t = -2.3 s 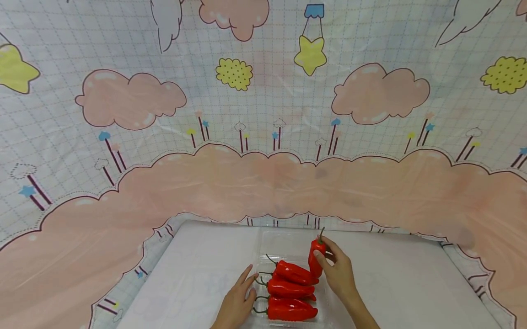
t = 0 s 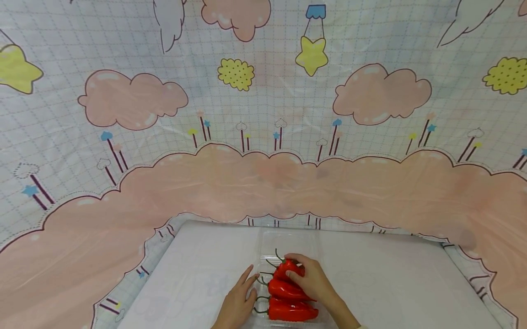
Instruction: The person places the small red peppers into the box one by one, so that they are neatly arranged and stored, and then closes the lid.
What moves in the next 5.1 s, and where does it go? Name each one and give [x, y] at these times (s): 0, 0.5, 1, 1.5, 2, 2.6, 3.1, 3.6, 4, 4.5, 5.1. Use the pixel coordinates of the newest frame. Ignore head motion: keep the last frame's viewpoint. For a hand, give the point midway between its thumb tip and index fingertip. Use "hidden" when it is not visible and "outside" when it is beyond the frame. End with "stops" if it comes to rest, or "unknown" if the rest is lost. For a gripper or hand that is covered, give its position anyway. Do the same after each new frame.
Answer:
right hand: [280, 265] [276, 271] [276, 272] [282, 267] [290, 260] [305, 252] [311, 248] [314, 247] [315, 248] stops

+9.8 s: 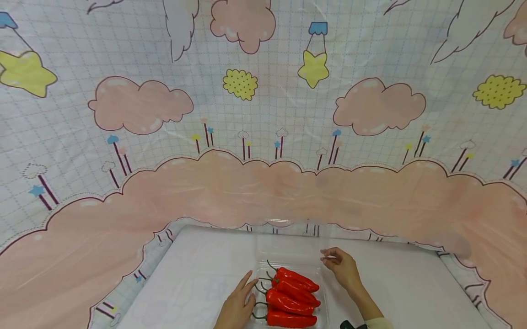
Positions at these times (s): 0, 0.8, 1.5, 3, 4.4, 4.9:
clear plastic box with hinged lid: [290, 281] [289, 283] [289, 283] [290, 286] stops
left hand: [253, 287] [248, 279] [241, 246] [247, 242] [245, 267] [247, 271]
right hand: [317, 258] [318, 260] [318, 263] [331, 249] [324, 273] [323, 280]

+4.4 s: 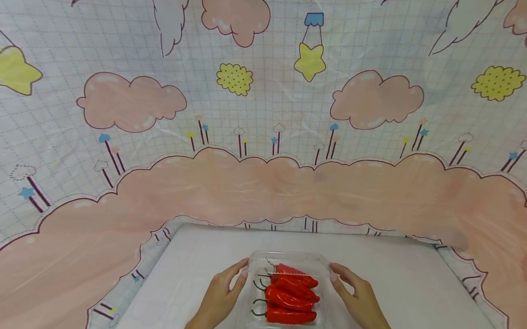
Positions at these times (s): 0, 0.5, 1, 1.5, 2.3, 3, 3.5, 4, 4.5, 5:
small red pepper: [296, 275] [295, 272] [295, 263] [297, 260] stops
clear plastic box with hinged lid: [288, 290] [289, 287] [290, 277] stops
left hand: [243, 265] [245, 269] [248, 270] [251, 276] [250, 284] [250, 287] stops
right hand: [322, 269] [322, 276] [321, 277] [321, 281] [319, 289] stops

